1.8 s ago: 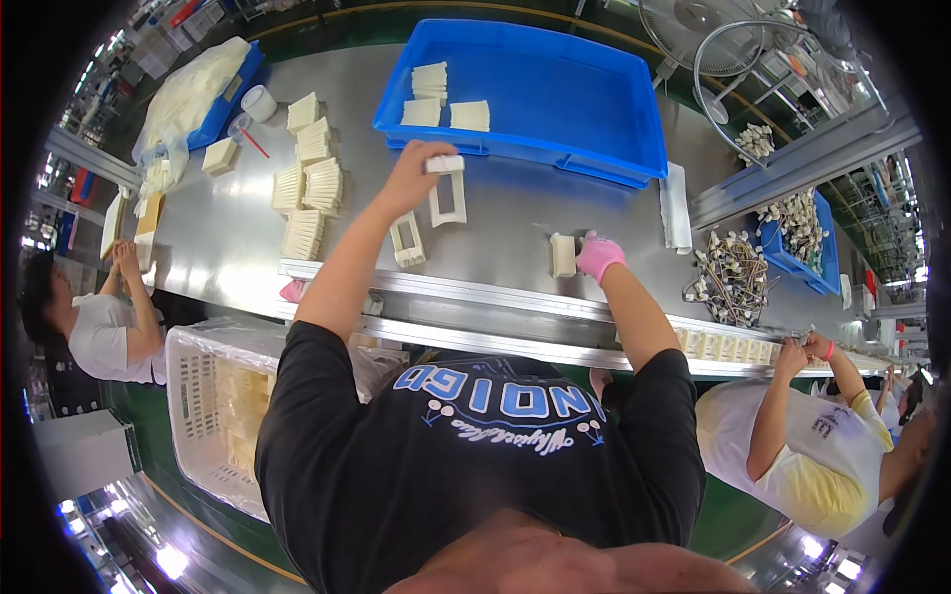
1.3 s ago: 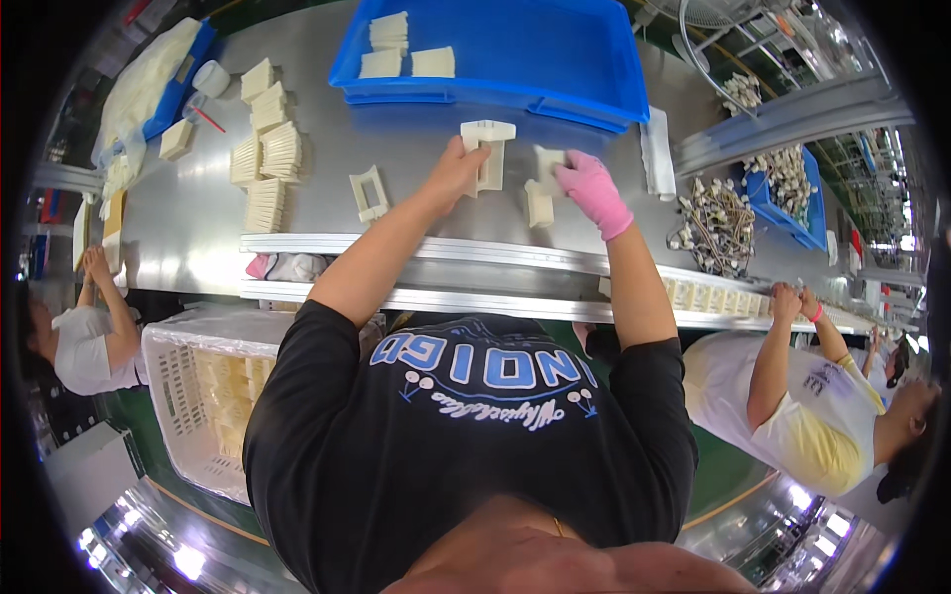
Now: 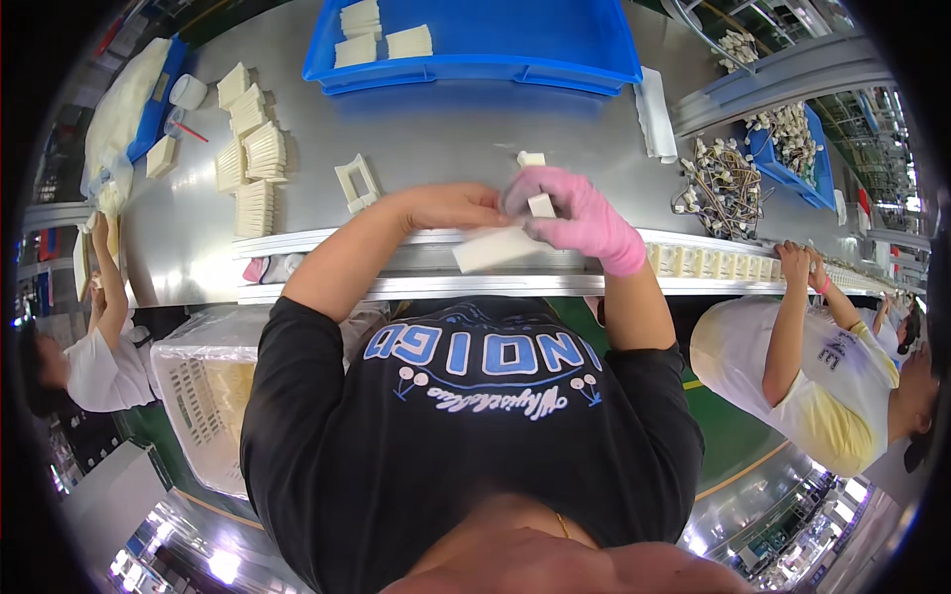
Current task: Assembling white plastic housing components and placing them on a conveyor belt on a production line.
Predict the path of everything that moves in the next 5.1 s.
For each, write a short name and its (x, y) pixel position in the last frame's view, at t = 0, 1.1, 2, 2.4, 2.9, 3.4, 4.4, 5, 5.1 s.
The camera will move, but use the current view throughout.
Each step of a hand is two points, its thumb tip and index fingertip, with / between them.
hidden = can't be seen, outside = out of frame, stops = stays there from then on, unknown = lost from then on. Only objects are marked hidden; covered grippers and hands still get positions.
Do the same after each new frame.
white plastic housing frame: (499, 245) (583, 255) (583, 255) (583, 255) hidden hidden hidden hidden hidden
white plastic housing frame: (357, 183) (463, 140) (500, 141) (503, 158) (537, 257) (551, 262) hidden hidden hidden
white ribbed insert: (530, 160) (521, 144) (500, 159) hidden hidden hidden hidden hidden hidden
left hand: (507, 210)/(510, 215) (455, 118)/(460, 135) (484, 133)/(498, 125) (511, 157)/(511, 143) (479, 163)/(491, 170) unknown
right hand: (535, 229)/(519, 205) (515, 163)/(530, 141) (505, 163)/(516, 131) (544, 165)/(543, 117) (551, 237)/(563, 222) (539, 229)/(550, 194) (491, 237)/(469, 204) (348, 377)/(317, 362) (340, 380)/(311, 364)

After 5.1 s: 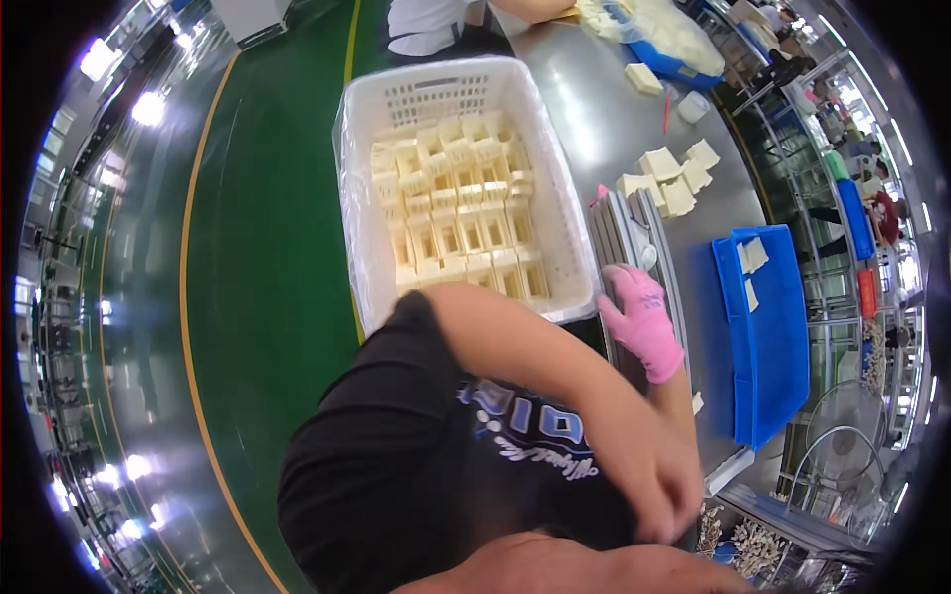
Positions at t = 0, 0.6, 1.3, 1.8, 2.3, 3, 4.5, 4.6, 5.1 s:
left hand: (662, 508)/(668, 507) (432, 179)/(417, 156) (432, 151)/(420, 129) (446, 159)/(439, 141) (455, 161)/(441, 144) (427, 164)/(415, 171) (427, 160)/(401, 172) (427, 160)/(395, 169) (424, 163)/(392, 176)
right hand: (607, 301)/(614, 272) (477, 163)/(469, 135) (466, 148)/(469, 140) (469, 143)/(466, 135) (476, 138)/(477, 132) (482, 155)/(489, 162) (471, 161)/(487, 167) stops

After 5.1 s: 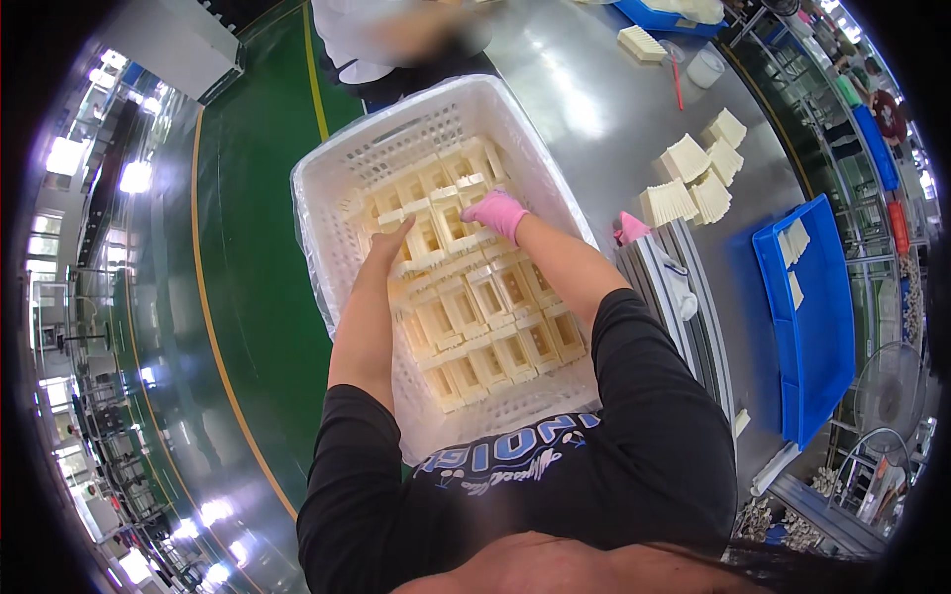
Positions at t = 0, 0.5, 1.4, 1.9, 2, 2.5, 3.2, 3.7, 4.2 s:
batch of white housing frames: (438, 227) (436, 227) (428, 210) (502, 191) (570, 199) (783, 338) (759, 329) (790, 341) (790, 341)
white plastic housing frame: hidden hidden hidden hidden hidden (784, 373) (741, 368) (743, 376) (770, 370)
left hand: (412, 218)/(383, 233) (410, 222)/(394, 231) (392, 204)/(355, 200) (436, 149)/(384, 126) (497, 140)/(452, 105) (755, 246)/(735, 198) (732, 253)/(710, 245) (773, 325)/(771, 303) (759, 361)/(751, 365)
right hand: (461, 216)/(485, 206) (460, 214)/(485, 198) (459, 200)/(499, 171) (549, 184)/(612, 166) (611, 198)/(669, 190) (776, 327)/(781, 335) (733, 335)/(729, 333) (742, 349)/(743, 346) (758, 391)/(772, 379)

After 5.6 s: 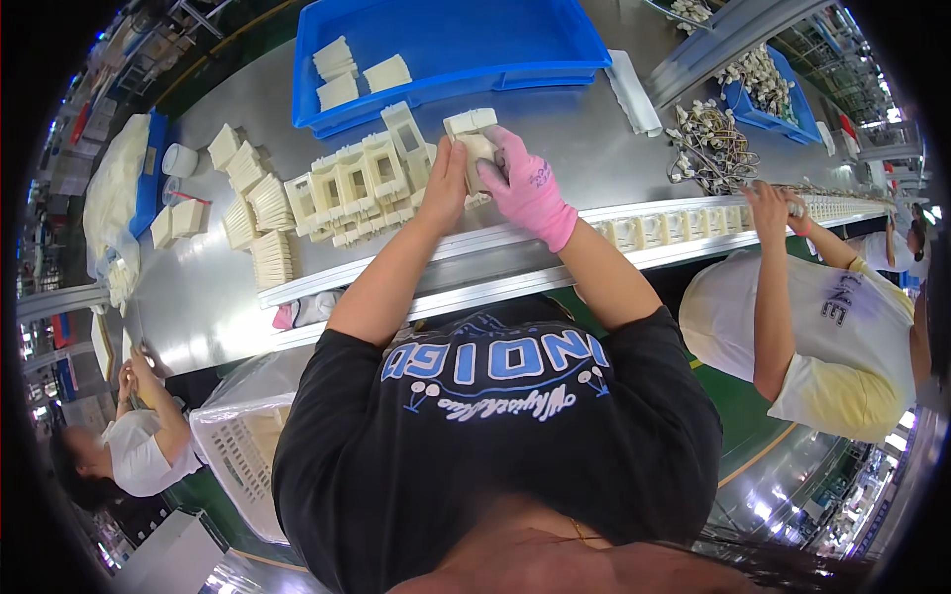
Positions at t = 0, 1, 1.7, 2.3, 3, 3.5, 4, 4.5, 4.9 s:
white plastic housing frame: (474, 148) (554, 250) (560, 249) (560, 249) (560, 249) hidden hidden hidden hidden
white plastic housing frame: hidden (472, 184) (452, 145) (475, 145) (485, 160) (517, 255) hidden hidden hidden
white plastic housing frame: hidden hidden hidden hidden hidden (435, 200) (429, 189) (454, 146) (473, 150)
white ribbed insert: hidden (532, 178) (523, 169) (482, 149) hidden hidden hidden hidden hidden
white ribbed insert: hidden hidden hidden hidden hidden (531, 176) (531, 176) (518, 174) (487, 160)
left hand: (457, 141)/(462, 134) (471, 167)/(486, 160) (444, 130)/(444, 125) (467, 141)/(472, 135) (484, 154)/(491, 148) (439, 180)/(462, 170) (428, 176)/(441, 181) (451, 130)/(455, 137) (462, 143)/(468, 144)
right hand: (485, 164)/(492, 131) (537, 233)/(545, 207) (525, 180)/(531, 163) (488, 156)/(497, 145) (503, 164)/(493, 132) (507, 234)/(511, 212) (589, 202)/(591, 180) (517, 174)/(528, 167) (494, 158)/(499, 160)

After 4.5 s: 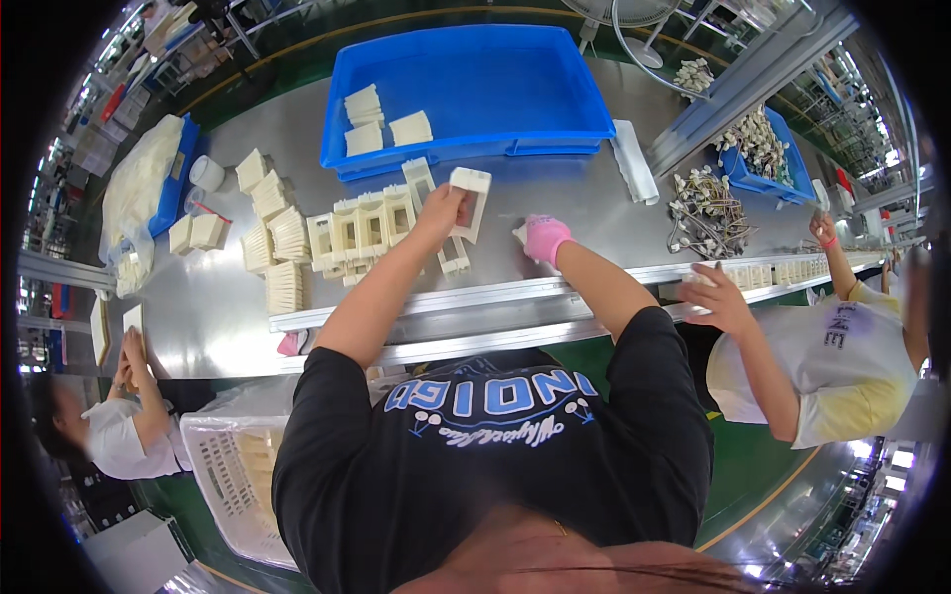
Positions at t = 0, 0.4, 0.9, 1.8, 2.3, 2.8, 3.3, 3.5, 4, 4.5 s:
white plastic housing frame: (468, 203) (485, 209) (486, 207) (609, 295) hidden hidden hidden hidden hidden hidden
white plastic housing frame: (452, 254) (452, 254) (452, 254) (452, 254) (452, 254) (452, 254) (452, 254) (452, 254) (458, 258) (480, 241)
stack of white ribbed inserts: (284, 288) (284, 288) (284, 288) (284, 288) (284, 288) (292, 294) (350, 201) (542, 213) (576, 226) (579, 224)
white ribbed insert: (525, 235) (498, 219) (487, 216) hidden hidden hidden hidden hidden hidden hidden
left hand: (467, 188)/(469, 195) (476, 202)/(481, 203) (478, 204)/(483, 196) (335, 240)/(344, 217) (277, 317)/(284, 266) (289, 302)/(280, 268) (356, 218)/(338, 212) (529, 218)/(521, 213) (462, 233)/(473, 226) (469, 233)/(467, 224)
right hand: (523, 235)/(534, 229) (504, 218)/(508, 220) (494, 223)/(498, 195) (617, 266)/(626, 255) (659, 269)/(660, 250) (629, 269)/(628, 253) (584, 229)/(589, 206) (538, 214)/(548, 183) (550, 214)/(562, 193) (564, 216)/(575, 198)

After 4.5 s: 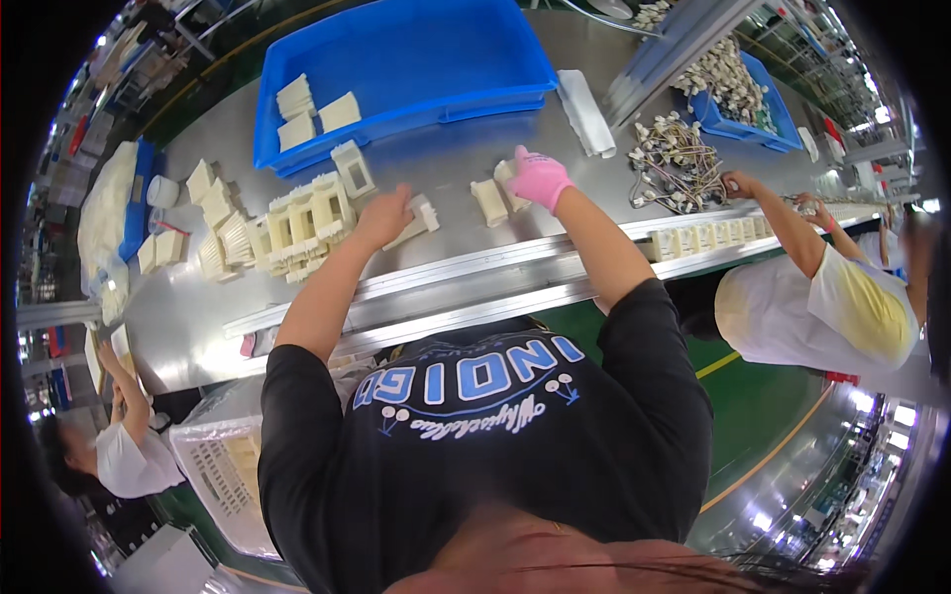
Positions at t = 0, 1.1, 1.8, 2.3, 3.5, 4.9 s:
white plastic housing frame: (412, 221) (435, 183) (536, 260) (583, 269) hidden hidden
white plastic housing frame: hidden (328, 205) (328, 205) (335, 215) (426, 191) (540, 267)
white ribbed insert: (511, 183) (441, 195) hidden hidden hidden hidden
left hand: (408, 211)/(406, 201) (428, 178)/(443, 166) (391, 193)/(403, 181) (341, 227)/(356, 219) (426, 179)/(427, 177) (398, 171)/(393, 159)
right hand: (509, 179)/(521, 159) (450, 203)/(448, 169) (573, 245)/(564, 237) (583, 238)/(609, 244) (493, 174)/(500, 173) (558, 252)/(560, 225)

